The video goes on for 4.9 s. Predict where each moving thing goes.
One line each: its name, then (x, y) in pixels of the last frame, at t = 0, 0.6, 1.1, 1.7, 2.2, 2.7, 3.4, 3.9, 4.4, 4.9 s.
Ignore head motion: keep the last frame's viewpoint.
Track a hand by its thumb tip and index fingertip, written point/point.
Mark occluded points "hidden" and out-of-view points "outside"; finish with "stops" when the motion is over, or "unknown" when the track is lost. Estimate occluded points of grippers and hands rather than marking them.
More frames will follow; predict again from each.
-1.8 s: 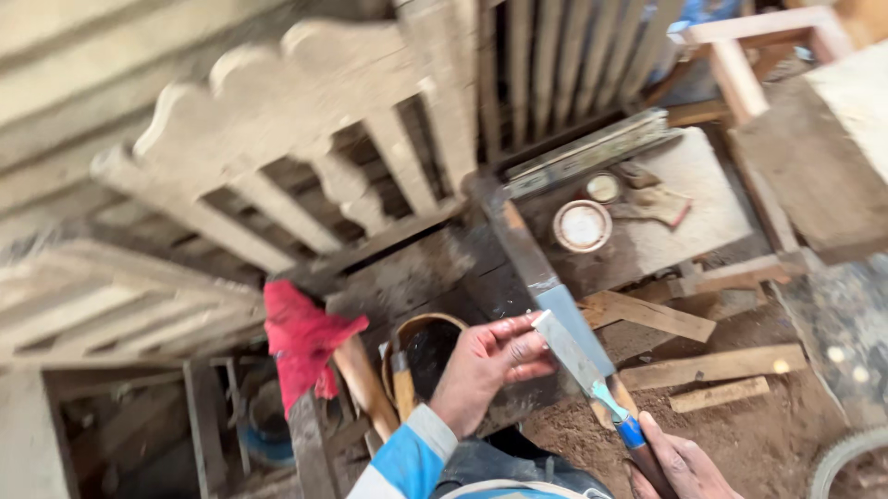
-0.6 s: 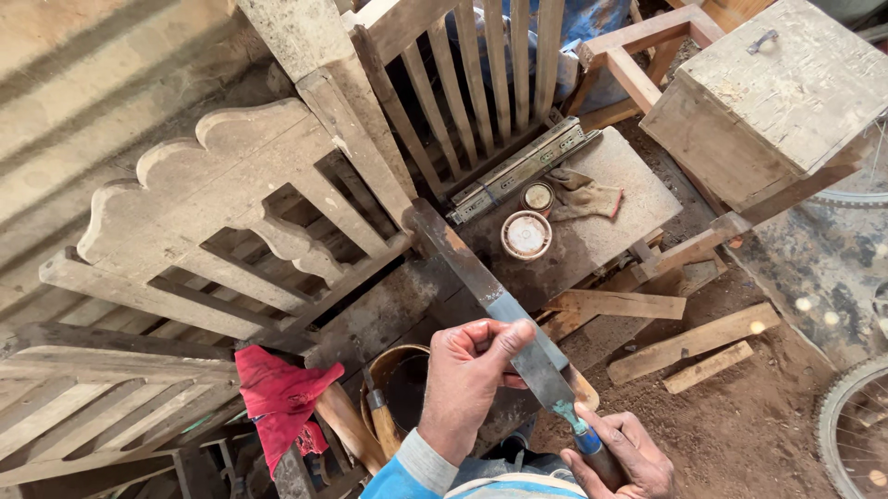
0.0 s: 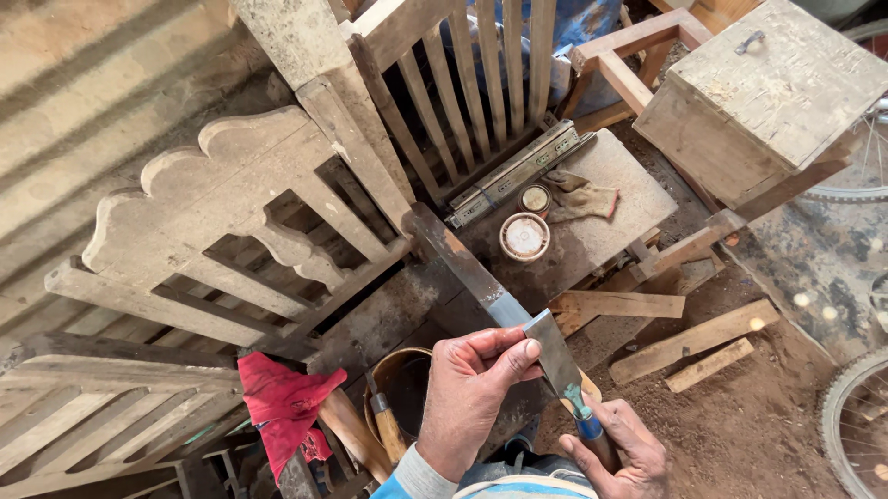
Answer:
wide chisel with blue collar and wooden handle: (577, 402) (574, 409) (565, 416) (562, 445) (580, 433) (594, 410) (591, 423) (595, 430) stops
left hand: (533, 345)/(539, 329) (542, 361)/(539, 339) (537, 354)/(521, 311) (545, 352)/(540, 351) (429, 373)/(435, 368) (445, 367)/(458, 369) (571, 403)/(561, 360) (572, 410)/(557, 366) (553, 419)/(553, 373) (565, 419)/(558, 376)
right hand: (566, 442)/(582, 394) (557, 449)/(574, 401) (566, 465)/(559, 404) (596, 488)/(538, 433) (607, 473)/(583, 438) (638, 442)/(602, 418) (621, 439)/(594, 421) (611, 434)/(584, 420) (594, 413)/(564, 399) (591, 416)/(563, 405)

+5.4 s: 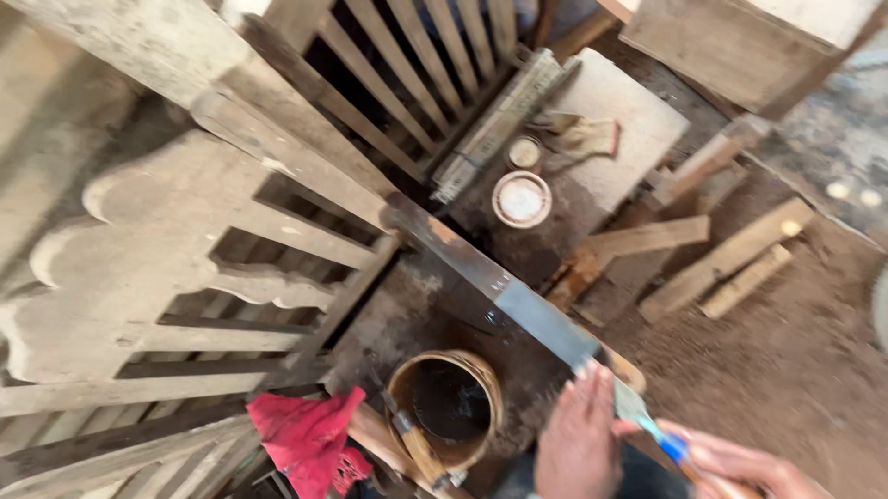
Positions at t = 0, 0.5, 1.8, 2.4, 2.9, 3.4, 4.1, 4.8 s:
wide chisel with blue collar and wooden handle: (651, 428) (656, 426) (565, 342) (545, 346) (546, 341) (565, 349) (617, 398) (630, 407)
left hand: (603, 417)/(595, 363) (624, 416)/(604, 364) (541, 344)/(538, 304) (526, 347)/(519, 304) (526, 346)/(518, 301) (543, 351)/(530, 308) (571, 396)/(568, 343) (581, 372)/(569, 336)
right hand: (692, 449)/(655, 430) (648, 407)/(611, 397) (599, 349)/(578, 357) (574, 353)/(547, 351) (582, 350)/(558, 346) (604, 364)/(578, 355) (657, 428)/(612, 408) (639, 402)/(594, 387)

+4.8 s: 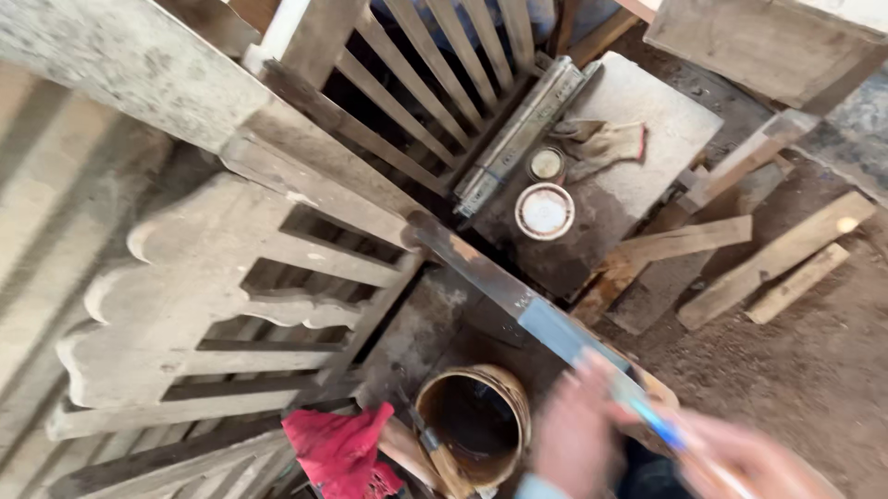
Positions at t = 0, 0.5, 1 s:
wide chisel with blue collar and wooden handle: (648, 414) (665, 425) (672, 442)
left hand: (597, 378)/(585, 342) (633, 418)/(617, 368) (636, 436)/(620, 378)
right hand: (655, 410)/(610, 394) (664, 414)/(629, 396) (684, 446)/(645, 429)

